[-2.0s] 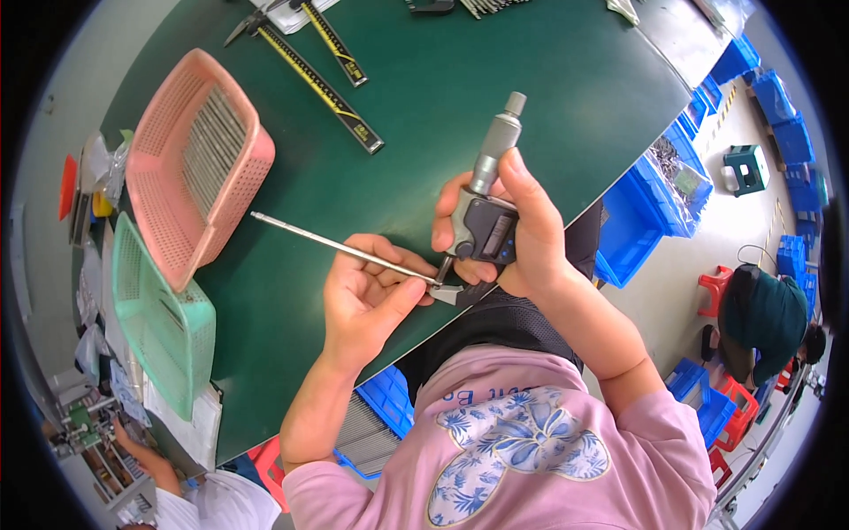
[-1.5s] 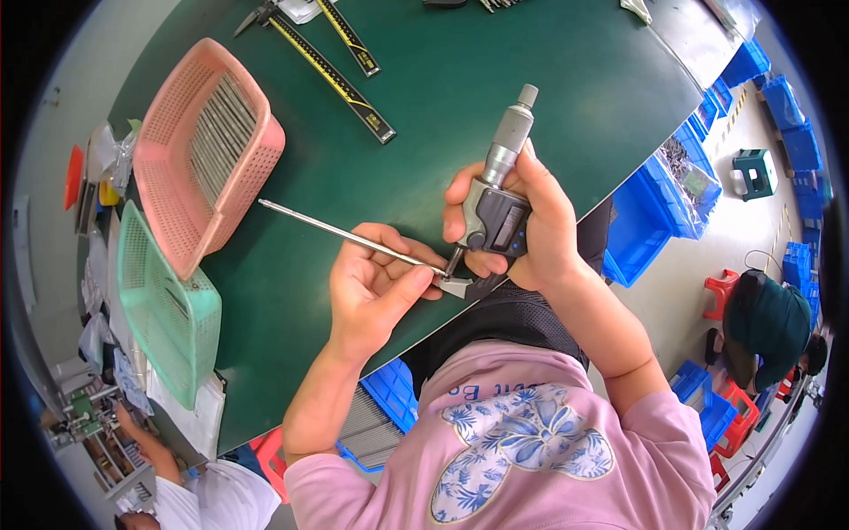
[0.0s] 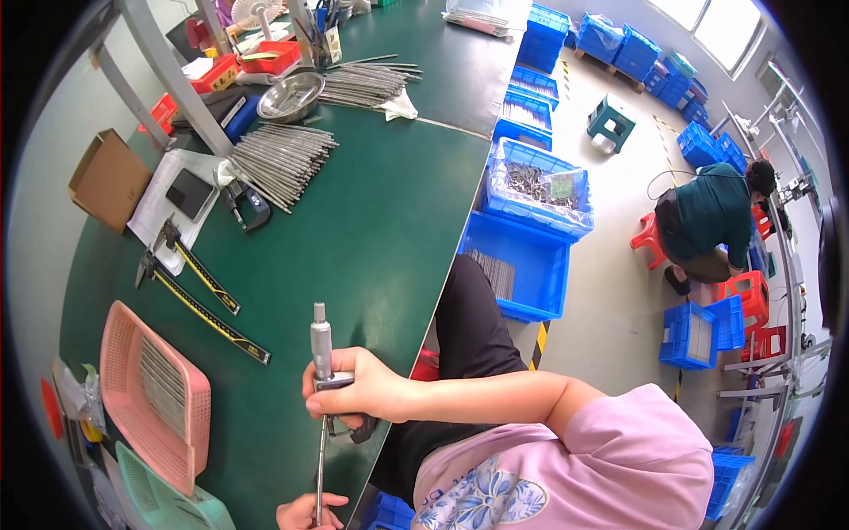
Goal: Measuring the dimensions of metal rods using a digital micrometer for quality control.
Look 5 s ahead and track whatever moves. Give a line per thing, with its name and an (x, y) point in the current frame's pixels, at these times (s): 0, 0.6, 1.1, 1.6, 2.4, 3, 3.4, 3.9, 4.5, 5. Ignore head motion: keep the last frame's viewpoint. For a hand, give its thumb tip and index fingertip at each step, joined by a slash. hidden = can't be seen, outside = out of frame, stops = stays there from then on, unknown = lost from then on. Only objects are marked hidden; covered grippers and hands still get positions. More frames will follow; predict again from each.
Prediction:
digital micrometer: (328, 378) (328, 385) (328, 384) (343, 366) (350, 371) stops
thin metal rod: (321, 470) (301, 466) (257, 455) (263, 438) (283, 442) stops
left hand: (331, 529)/(335, 498) (306, 529)/(304, 488) (264, 469)/(244, 442) (292, 426)/(298, 421) (332, 437)/(335, 429) (343, 439)/(334, 432) stops
right hand: (309, 399)/(309, 393) (315, 418)/(311, 402) (317, 417)/(312, 399) (346, 311)/(321, 376) (346, 309)/(328, 382) (340, 315)/(325, 388) (346, 311)/(328, 386) (344, 315)/(326, 389) (352, 308)/(328, 380) (344, 312)/(328, 382)

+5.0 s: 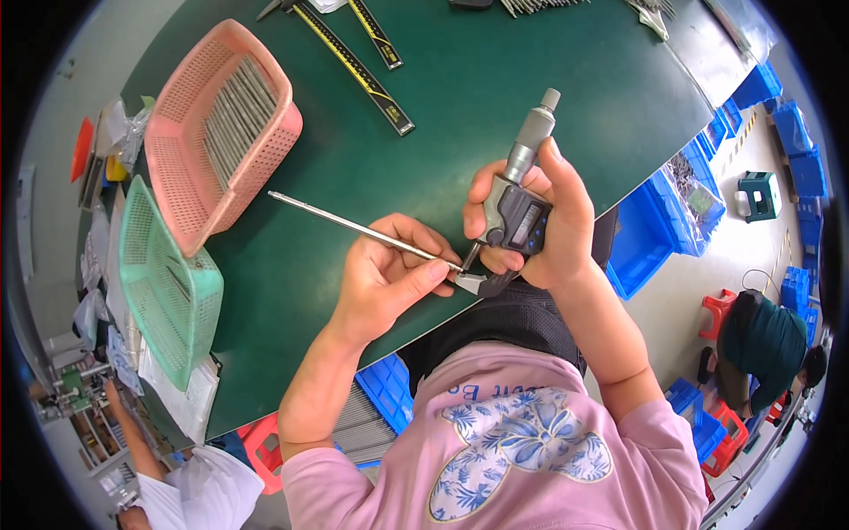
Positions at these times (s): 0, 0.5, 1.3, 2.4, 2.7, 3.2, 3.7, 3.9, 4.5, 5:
digital micrometer: (512, 196) (508, 200) (511, 200) (514, 197) (494, 193) (515, 203) (517, 199) (511, 199) (511, 203) (492, 206)
thin metal rod: (365, 229) (365, 232) (366, 233) (373, 227) (351, 228) (266, 237) hidden hidden hidden hidden
left hand: (442, 264)/(432, 248) (433, 269)/(430, 243) (438, 269)/(432, 248) (436, 258)/(433, 241) (418, 258)/(418, 241) (347, 279)/(344, 267) (183, 275)/(177, 285) (205, 177)/(201, 185) (238, 167)/(234, 181) (280, 194)/(294, 194)
right hand: (555, 136)/(481, 194) (548, 140)/(474, 202) (555, 138)/(479, 200) (558, 137)/(483, 198) (537, 134)/(461, 194) (544, 135)/(489, 181) (552, 135)/(491, 184) (547, 137)/(484, 184) (548, 143)/(482, 195) (532, 147)/(457, 203)

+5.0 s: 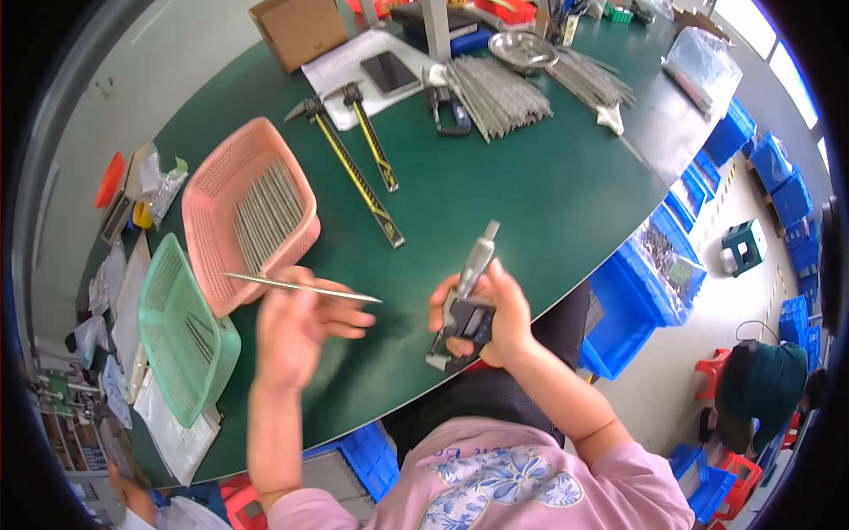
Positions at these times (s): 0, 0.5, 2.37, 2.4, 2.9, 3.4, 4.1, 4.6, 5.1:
digital micrometer: (464, 302) (479, 294) (473, 298) (472, 298) (477, 296) (478, 297) (474, 297) (466, 297) (450, 289)
thin metal rod: (304, 288) (365, 323) (364, 331) (362, 330) (363, 331) (364, 328) (366, 329) (361, 316) (364, 349)
left hand: (302, 280)/(312, 282) (378, 322)/(382, 321) (414, 355)/(406, 332) (413, 356)/(405, 332) (415, 353)/(403, 340) (416, 350)/(402, 338) (414, 353)/(403, 332) (368, 386)/(373, 376) (309, 390)/(354, 332)
right hand: (496, 254)/(437, 299) (513, 245)/(454, 287) (502, 244)/(448, 300) (499, 245)/(446, 300) (507, 243)/(448, 291) (506, 246)/(449, 301) (506, 244)/(447, 301) (483, 256)/(433, 296) (421, 313)/(422, 301)

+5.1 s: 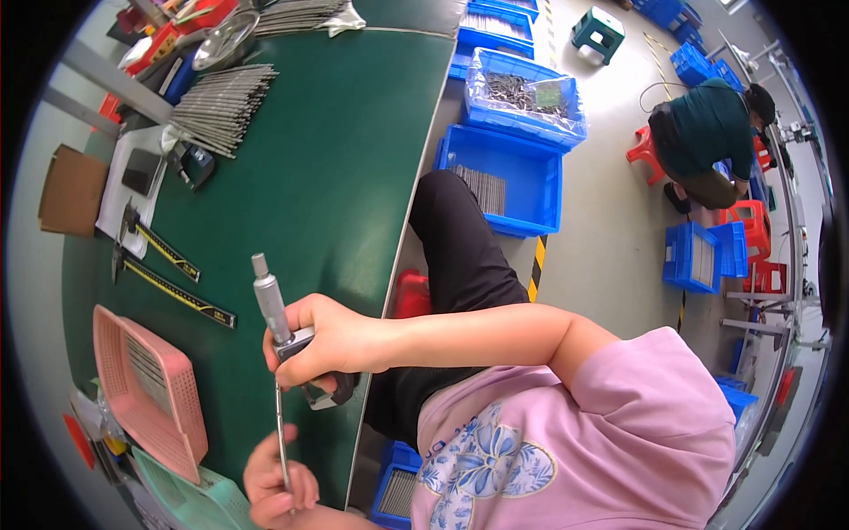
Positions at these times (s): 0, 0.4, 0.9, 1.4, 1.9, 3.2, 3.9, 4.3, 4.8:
digital micrometer: (291, 339) (301, 352) (312, 331) (309, 333) (305, 339) (326, 319) (326, 310) (324, 321) (323, 319)
thin metal rod: (281, 441) (246, 419) (260, 418) (263, 417) (266, 416) (212, 440) hidden hidden hidden
left hand: (283, 499)/(276, 423) (273, 413)/(264, 390) (295, 409)/(295, 397) unknown
right hand: (283, 384)/(279, 370) (300, 395)/(300, 386) (297, 259)/(293, 350) (294, 261)/(291, 350) (284, 276)/(292, 354) (309, 246)/(295, 329) (308, 238)/(298, 317) (301, 254)/(298, 327) (304, 251)/(298, 330)

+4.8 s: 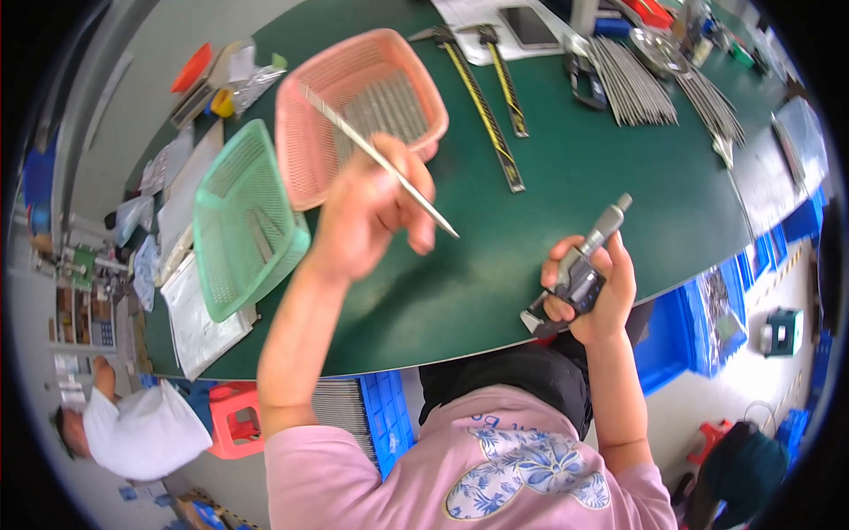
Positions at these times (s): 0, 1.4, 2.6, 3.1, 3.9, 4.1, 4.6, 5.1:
digital micrometer: (581, 269) (579, 265) (579, 267) (580, 267) (585, 264) (586, 264) (524, 275) (736, 174)
thin metal rod: (381, 160) (459, 262) (460, 263) (464, 257) (462, 259) (463, 253) (456, 256) (694, 121)
left hand: (395, 172)/(400, 172) (500, 307)/(496, 275) (495, 304)/(494, 276) (501, 301)/(495, 275) (504, 302)/(495, 277) (504, 300)/(492, 274) (496, 304)/(483, 289) (495, 322)/(495, 296)

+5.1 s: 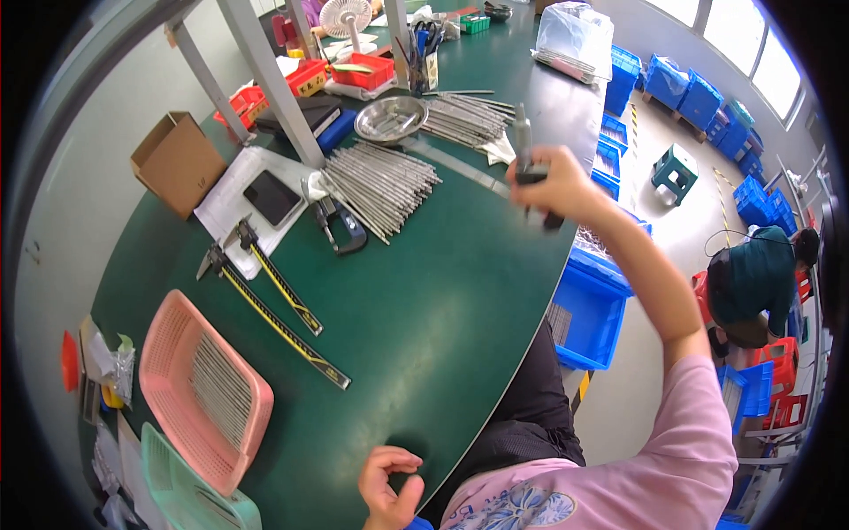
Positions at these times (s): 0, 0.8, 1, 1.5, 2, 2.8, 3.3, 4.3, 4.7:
digital micrometer: (529, 172) (501, 120) (477, 264) (464, 382) (444, 396) (452, 405) (447, 406) (446, 411) (441, 411)
thin metal rod: hidden hidden hidden hidden (232, 437) (352, 458) (354, 461) stops
left hand: (417, 477)/(403, 459) (440, 469)/(430, 457) (381, 436)/(375, 434) (232, 413)/(240, 422) (217, 431)/(231, 434) (355, 460)/(360, 449) (357, 462)/(362, 450) (413, 469)/(400, 456) (410, 472)/(396, 454)
right hand: (514, 201)/(511, 184) (488, 126)/(489, 117) (480, 222)/(455, 244) (475, 358)/(446, 388) (457, 353)/(427, 401) (463, 349)/(429, 411) (459, 351)/(427, 414) (460, 352)/(422, 419) (453, 353)/(416, 420)

